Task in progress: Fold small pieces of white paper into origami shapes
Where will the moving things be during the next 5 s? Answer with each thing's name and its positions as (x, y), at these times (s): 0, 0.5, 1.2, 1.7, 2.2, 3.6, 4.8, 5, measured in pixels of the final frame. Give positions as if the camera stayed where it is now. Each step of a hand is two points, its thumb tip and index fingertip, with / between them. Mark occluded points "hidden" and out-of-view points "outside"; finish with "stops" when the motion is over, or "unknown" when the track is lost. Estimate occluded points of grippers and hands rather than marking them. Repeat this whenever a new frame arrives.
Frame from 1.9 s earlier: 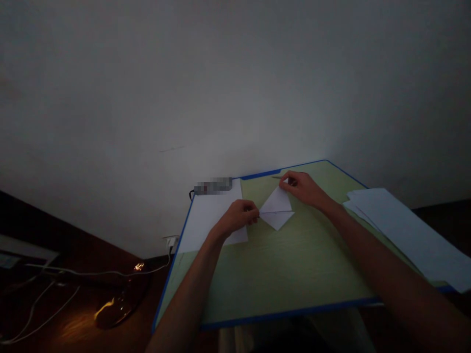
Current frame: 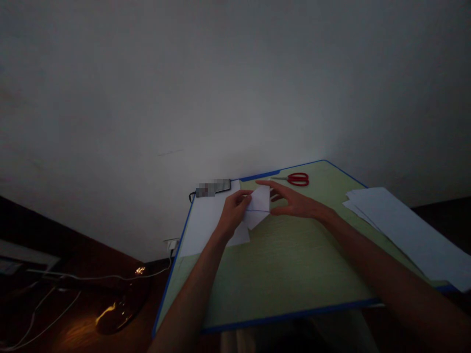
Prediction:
folded white origami paper: (258, 207) (259, 207) (264, 206) (264, 203) (256, 201) (262, 208) (248, 207) (248, 208)
left hand: (253, 197)/(254, 195) (255, 197)/(257, 195) (260, 197)/(258, 204) (259, 194)/(260, 207) (239, 183)/(255, 191) (260, 200)/(257, 191) (243, 195)/(240, 194) (248, 196)/(245, 196)
right hand: (270, 212)/(257, 182) (267, 206)/(256, 186) (263, 194)/(266, 172) (261, 194)/(262, 188) (260, 196)/(250, 190) (272, 206)/(267, 194) (265, 219)/(254, 218) (261, 220)/(255, 221)

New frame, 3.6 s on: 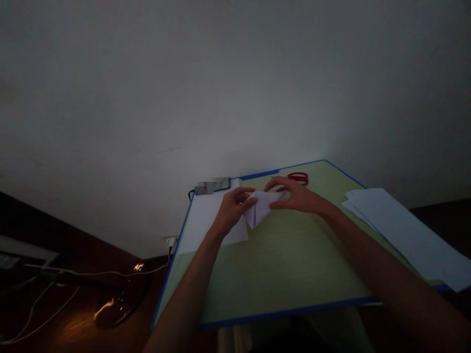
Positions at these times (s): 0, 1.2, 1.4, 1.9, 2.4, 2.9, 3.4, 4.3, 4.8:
folded white origami paper: (260, 207) (246, 206) (246, 207) (254, 207) (259, 210) stops
left hand: (258, 199)/(255, 191) (242, 194)/(239, 193) (246, 195)/(244, 195) (252, 196)/(247, 195) (259, 198)/(257, 196) (259, 195)/(258, 196) (259, 196)/(257, 195) (261, 198)/(260, 198) (261, 197)/(261, 198)
right hand: (270, 206)/(266, 193) (263, 218)/(252, 218) (259, 220)/(253, 220) (259, 204)/(253, 193) (258, 195)/(256, 193) (259, 193)/(257, 193) (261, 190)/(263, 191) (262, 194)/(263, 195) (262, 194)/(263, 195)

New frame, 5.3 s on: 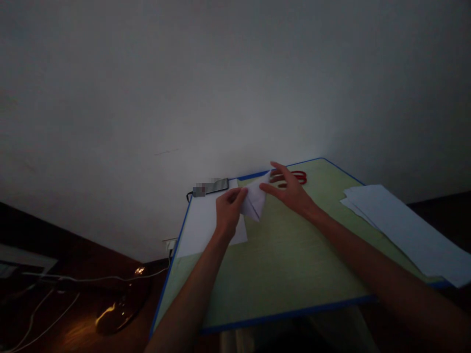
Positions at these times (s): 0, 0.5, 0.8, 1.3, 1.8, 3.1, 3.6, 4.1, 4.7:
folded white origami paper: (255, 196) (242, 191) (240, 190) (236, 191) (244, 193) (249, 195) (256, 198) (258, 199) (260, 201)
left hand: (248, 190)/(248, 190) (232, 186)/(233, 188) (228, 186)/(230, 188) (224, 189)/(227, 191) (234, 188)/(235, 189) (240, 188)/(239, 189) (247, 189)/(247, 191) (249, 191)/(249, 193) (250, 192)/(251, 194)
right hand: (260, 188)/(264, 172) (249, 206)/(251, 208) (248, 207)/(250, 208) (250, 203)/(246, 205) (248, 204)/(249, 196) (253, 192)/(256, 195) (260, 183)/(261, 183) (267, 176)/(268, 179) (274, 173)/(273, 177)

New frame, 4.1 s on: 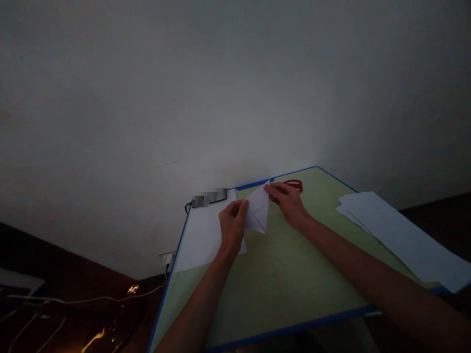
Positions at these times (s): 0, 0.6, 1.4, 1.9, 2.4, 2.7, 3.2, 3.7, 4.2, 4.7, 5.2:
right hand: (266, 187)/(266, 189) (271, 184)/(271, 187) (260, 192)/(263, 197) (269, 182)/(266, 191) (269, 186)/(271, 185) (269, 186)/(271, 187) (271, 185)/(271, 184) (272, 180)/(272, 171) (271, 183)/(271, 191) (260, 195)/(259, 196) (260, 205)/(262, 207)

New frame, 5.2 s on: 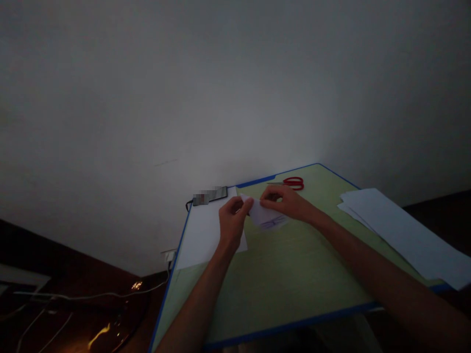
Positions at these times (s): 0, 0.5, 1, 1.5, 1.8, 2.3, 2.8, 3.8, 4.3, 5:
folded white origami paper: (263, 213) (265, 215) (267, 211) (270, 206) (272, 202) (267, 213) (269, 220) (254, 202) (254, 203) (251, 198)
left hand: (253, 199)/(251, 202) (256, 207)/(255, 208) (255, 212)/(257, 212) (250, 211)/(250, 211) (244, 204)/(244, 205) (257, 203)/(253, 202) (259, 207)/(257, 207) (234, 191)/(234, 197) (234, 191)/(233, 194) (247, 195)/(249, 197)
right hand: (261, 202)/(263, 205) (260, 205)/(260, 208) (266, 203)/(262, 208) (270, 198)/(269, 201) (273, 194)/(271, 197) (263, 201)/(261, 204) (267, 208)/(265, 210) (272, 192)/(274, 196) (271, 193)/(273, 198) (259, 206)/(256, 191)

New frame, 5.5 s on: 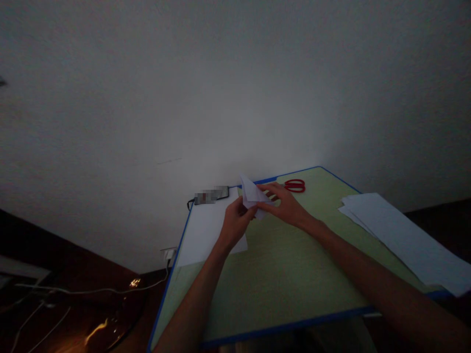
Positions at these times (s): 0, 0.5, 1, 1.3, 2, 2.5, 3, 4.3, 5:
folded white origami paper: (253, 196) (256, 196) (252, 195) (252, 194) (254, 206) (254, 208) (252, 209) (249, 207) (248, 207)
left hand: (259, 208)/(257, 204) (256, 208)/(248, 203) (256, 207)/(248, 201) (255, 206)/(251, 200) (257, 204)/(256, 201) (254, 205)/(254, 199) (249, 203)/(251, 200) (246, 206)/(245, 199) (243, 209)/(245, 199)
right hand: (257, 205)/(256, 188) (271, 186)/(274, 171) (263, 195)/(261, 188) (263, 196)/(260, 190) (261, 201)/(257, 196) (258, 202)/(256, 201) (254, 203)/(252, 202) (259, 209)/(245, 201) (259, 210)/(245, 201)

